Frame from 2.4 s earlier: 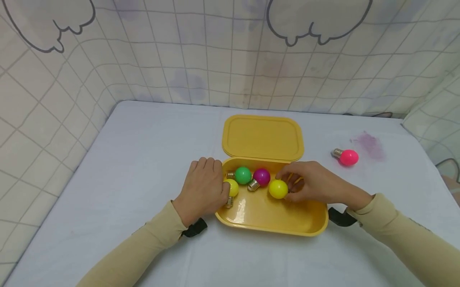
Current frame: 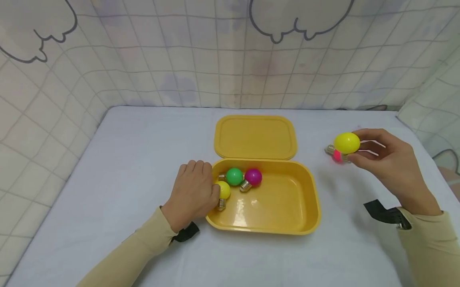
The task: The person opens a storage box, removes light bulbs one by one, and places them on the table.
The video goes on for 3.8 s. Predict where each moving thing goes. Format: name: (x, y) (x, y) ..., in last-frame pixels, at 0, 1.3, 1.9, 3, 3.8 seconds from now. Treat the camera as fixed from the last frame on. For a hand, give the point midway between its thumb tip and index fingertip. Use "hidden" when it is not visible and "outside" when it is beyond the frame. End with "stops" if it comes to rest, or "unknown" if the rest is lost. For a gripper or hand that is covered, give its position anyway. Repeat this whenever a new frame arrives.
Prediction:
yellow light bulb: hidden (363, 142) (362, 146) (357, 150) (357, 151)

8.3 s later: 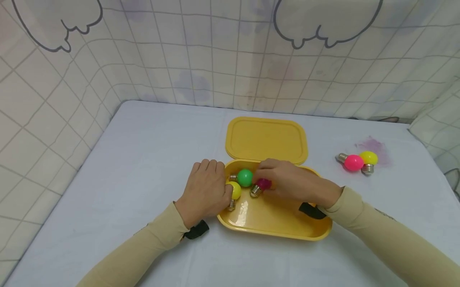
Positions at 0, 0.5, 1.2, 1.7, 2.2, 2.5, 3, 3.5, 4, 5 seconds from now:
purple light bulb: (262, 185) (266, 186) (273, 192) (275, 194) (284, 188) (288, 187) (301, 184) (319, 179) (339, 166) (346, 170)
right hand: (258, 188) (260, 189) (265, 195) (265, 196) (274, 191) (280, 187) (296, 180) (313, 177) (333, 160) (337, 165)

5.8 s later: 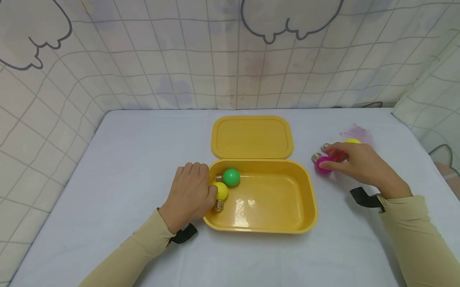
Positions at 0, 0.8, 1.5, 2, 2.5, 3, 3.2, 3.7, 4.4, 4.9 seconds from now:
right hand: (317, 159) (311, 155) (277, 164) (254, 173) (231, 179) (222, 179) (223, 179) (224, 180) (230, 182) (233, 182)

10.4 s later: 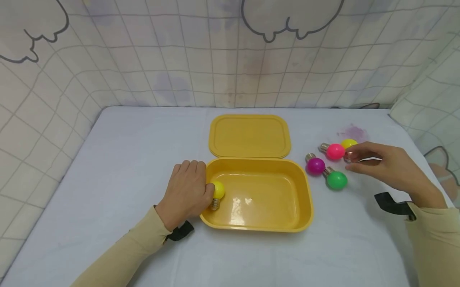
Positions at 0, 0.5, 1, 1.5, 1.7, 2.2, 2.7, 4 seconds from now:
right hand: (340, 159) (322, 158) (288, 163) (251, 175) (240, 179) (224, 184) (217, 184) (217, 194)

